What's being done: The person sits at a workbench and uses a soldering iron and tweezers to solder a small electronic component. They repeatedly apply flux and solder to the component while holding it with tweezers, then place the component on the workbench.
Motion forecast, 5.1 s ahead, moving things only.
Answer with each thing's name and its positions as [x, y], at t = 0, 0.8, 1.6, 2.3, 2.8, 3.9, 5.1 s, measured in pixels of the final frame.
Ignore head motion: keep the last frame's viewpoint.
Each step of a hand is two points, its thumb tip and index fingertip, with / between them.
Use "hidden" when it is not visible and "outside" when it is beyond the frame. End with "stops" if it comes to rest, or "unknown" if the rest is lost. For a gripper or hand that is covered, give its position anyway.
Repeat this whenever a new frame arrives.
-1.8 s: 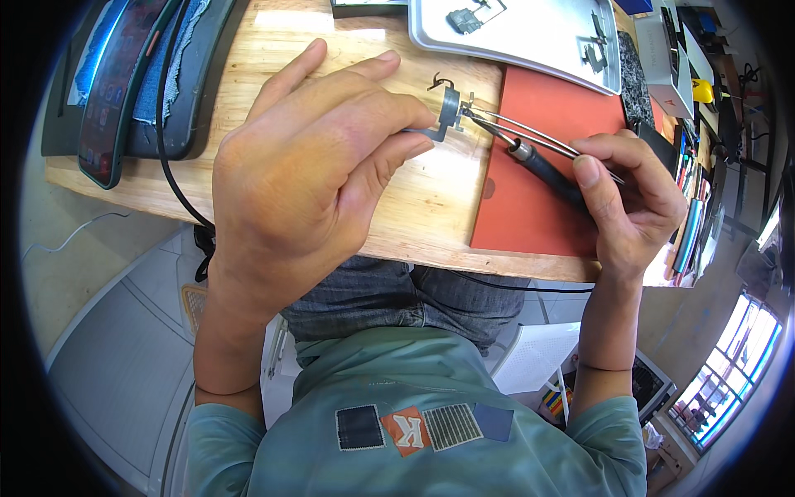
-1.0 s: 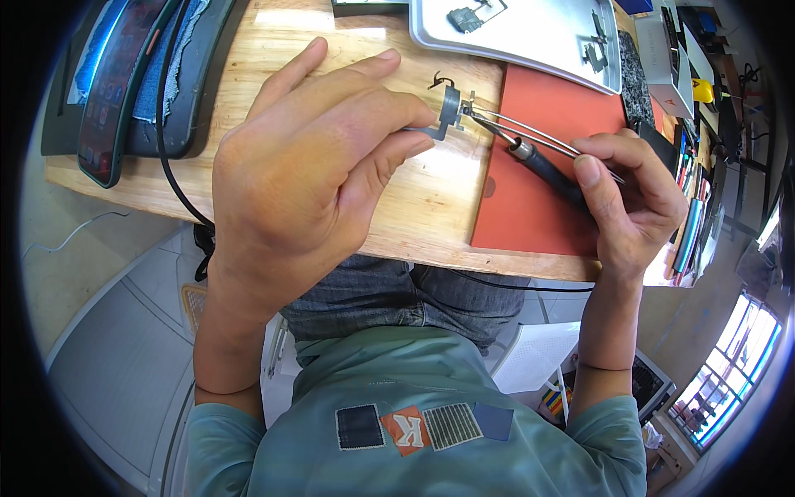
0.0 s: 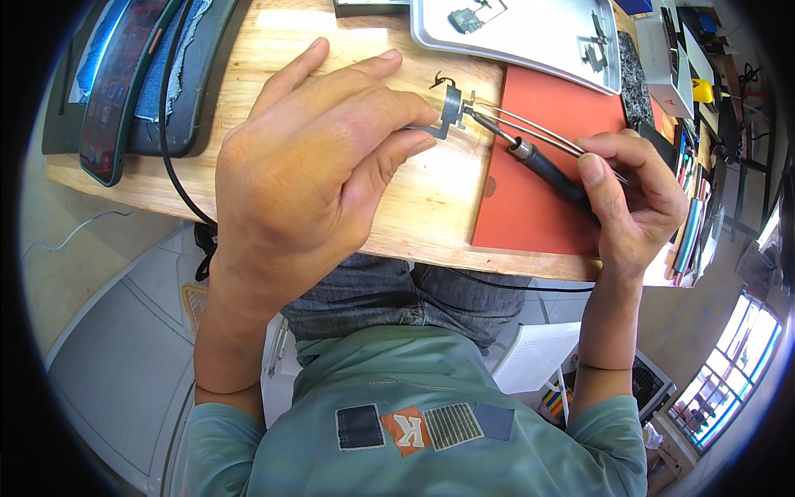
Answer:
small black flex cable component: [452, 107] [452, 107] [452, 109] [438, 127] [459, 261] [468, 468] hidden
metal tweezers: [553, 137] [550, 136] [556, 137] [607, 127] [620, 124] [587, 150] [587, 150]
left hand: [407, 135]/[413, 114] [408, 137]/[415, 114] [408, 136]/[415, 114] [397, 166]/[398, 144] [416, 296]/[421, 271] [426, 475]/[421, 489] unknown
right hand: [580, 158]/[585, 139] [580, 159]/[583, 140] [581, 161]/[587, 142] [617, 153]/[615, 135] [620, 145]/[622, 129] [566, 202]/[578, 189] unknown

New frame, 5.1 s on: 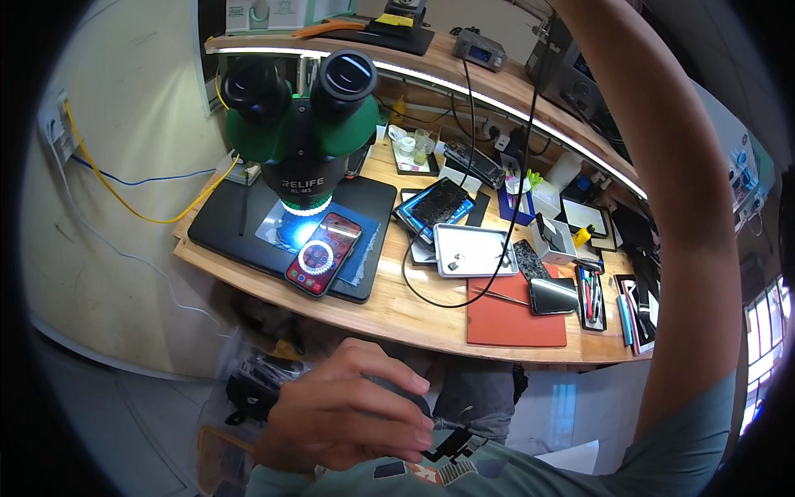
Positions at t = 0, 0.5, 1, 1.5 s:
small black flex cable component: [455, 444] [405, 415] [401, 412] [417, 399]
black-handled soldering iron: [549, 25] outside outside hidden
left hand: [425, 458]/[427, 435] [385, 436]/[377, 409] [385, 431]/[378, 404] [404, 415]/[394, 389]

